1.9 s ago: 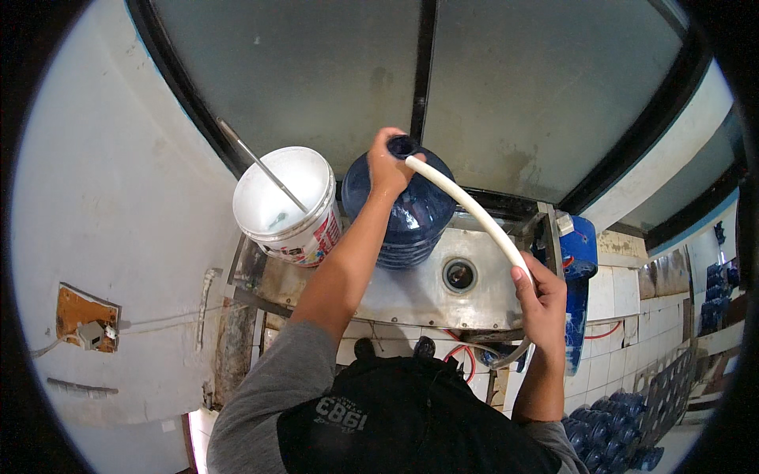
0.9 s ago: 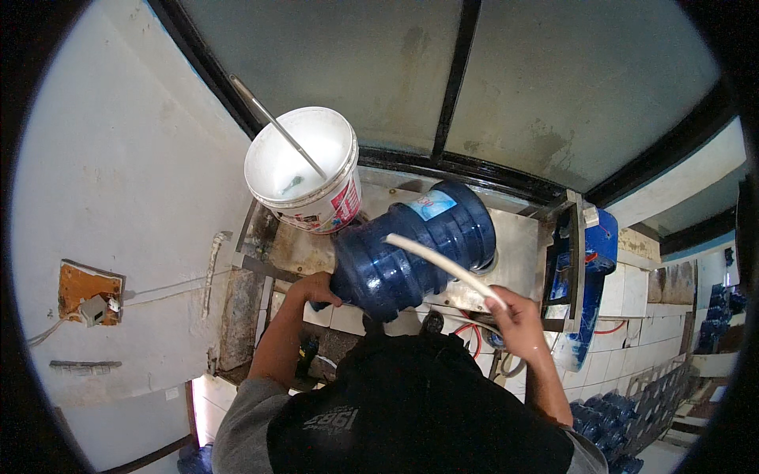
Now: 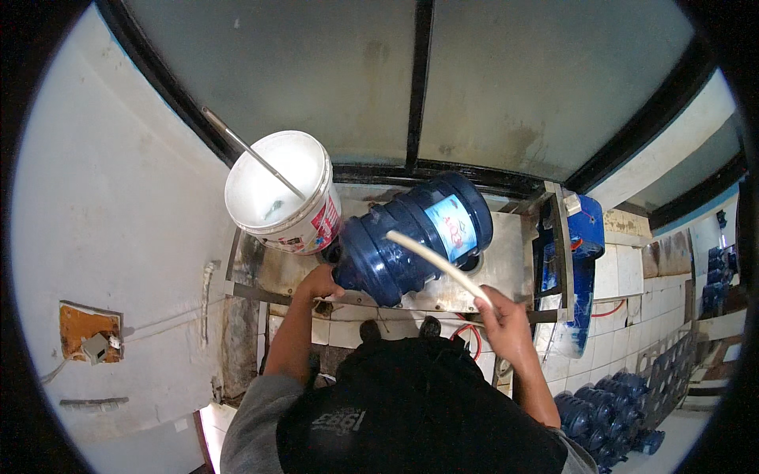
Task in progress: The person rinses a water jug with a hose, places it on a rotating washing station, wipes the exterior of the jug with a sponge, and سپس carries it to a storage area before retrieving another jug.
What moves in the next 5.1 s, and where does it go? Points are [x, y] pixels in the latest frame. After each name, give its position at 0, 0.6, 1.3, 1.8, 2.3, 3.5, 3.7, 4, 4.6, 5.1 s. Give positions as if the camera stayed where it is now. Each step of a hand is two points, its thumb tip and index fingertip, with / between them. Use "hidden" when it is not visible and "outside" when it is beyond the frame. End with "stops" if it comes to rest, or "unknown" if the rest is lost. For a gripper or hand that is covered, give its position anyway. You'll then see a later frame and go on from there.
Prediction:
blue water jug with label: [413, 237] [400, 241] [406, 242] [412, 242] [385, 252] [383, 260] [385, 262] [392, 261] [393, 244] [396, 242]
white hose: [444, 264] [479, 239] [496, 235] [424, 265] [509, 259] [488, 239] [499, 242] [394, 278] [476, 239] [418, 253]
left hand: [339, 297]/[333, 275] [337, 302]/[330, 277] [338, 290]/[327, 263] [340, 296]/[329, 270] [309, 269]/[302, 251] [334, 258]/[318, 241] [335, 280]/[314, 253] [328, 318]/[322, 285] [325, 291]/[316, 277] [347, 263]/[320, 238]
right hand: [482, 299]/[482, 289] [509, 280]/[509, 274] [515, 271]/[516, 265] [460, 298]/[461, 287] [533, 286]/[531, 284] [512, 266]/[508, 263] [524, 270]/[520, 263] [436, 305]/[436, 294] [502, 274]/[504, 268] [461, 284]/[460, 275]

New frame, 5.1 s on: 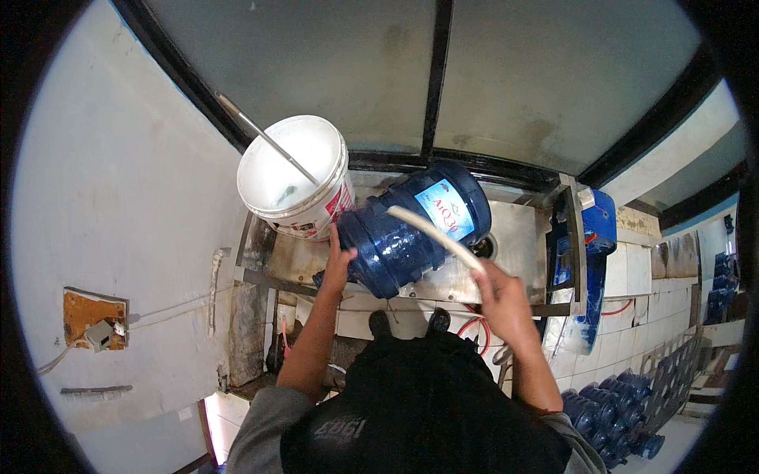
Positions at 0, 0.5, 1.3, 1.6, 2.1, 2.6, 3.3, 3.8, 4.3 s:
blue water jug with label: [409, 230] [409, 227] [419, 224] [421, 211] [411, 217] stops
white hose: [439, 237] [521, 196] [538, 236] [547, 213] [538, 241] [539, 223] [529, 230] stops
left hand: [360, 249]/[333, 223] [367, 229]/[334, 217] [383, 224]/[357, 201] [415, 214]/[400, 194] [536, 273]/[530, 281] [534, 237]/[528, 242] [292, 257]/[291, 252] [271, 168]/[261, 159] [270, 171]/[265, 167]
right hand: [479, 272]/[478, 263] [544, 224]/[543, 227] [561, 269]/[557, 269] [561, 256]/[559, 258] [539, 215]/[538, 216] [531, 264]/[537, 237] [460, 181]/[462, 174] [307, 218]/[308, 212] [306, 212]/[308, 205]

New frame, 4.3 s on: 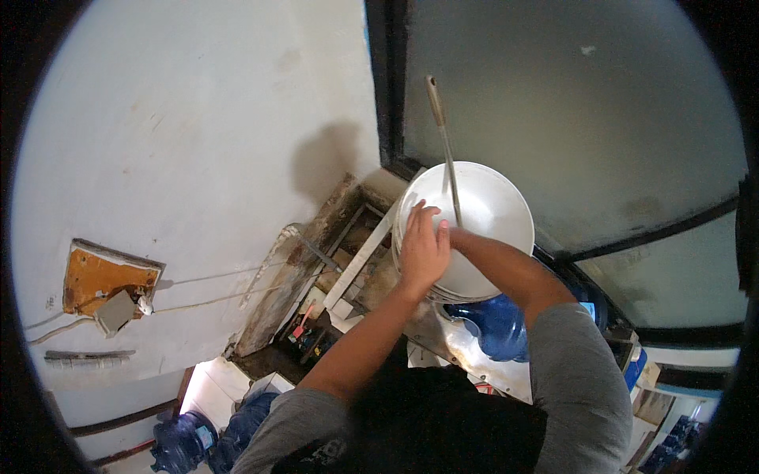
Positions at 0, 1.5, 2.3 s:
blue water jug with label: [508, 324] [532, 315] [526, 313]
soapy sponge: hidden [555, 287] [512, 315]
left hand: [447, 224]/[439, 210] [518, 297]/[519, 278] [466, 339]/[461, 324]
right hand: [425, 251]/[427, 242] [539, 286]/[542, 276] [505, 310]/[512, 293]

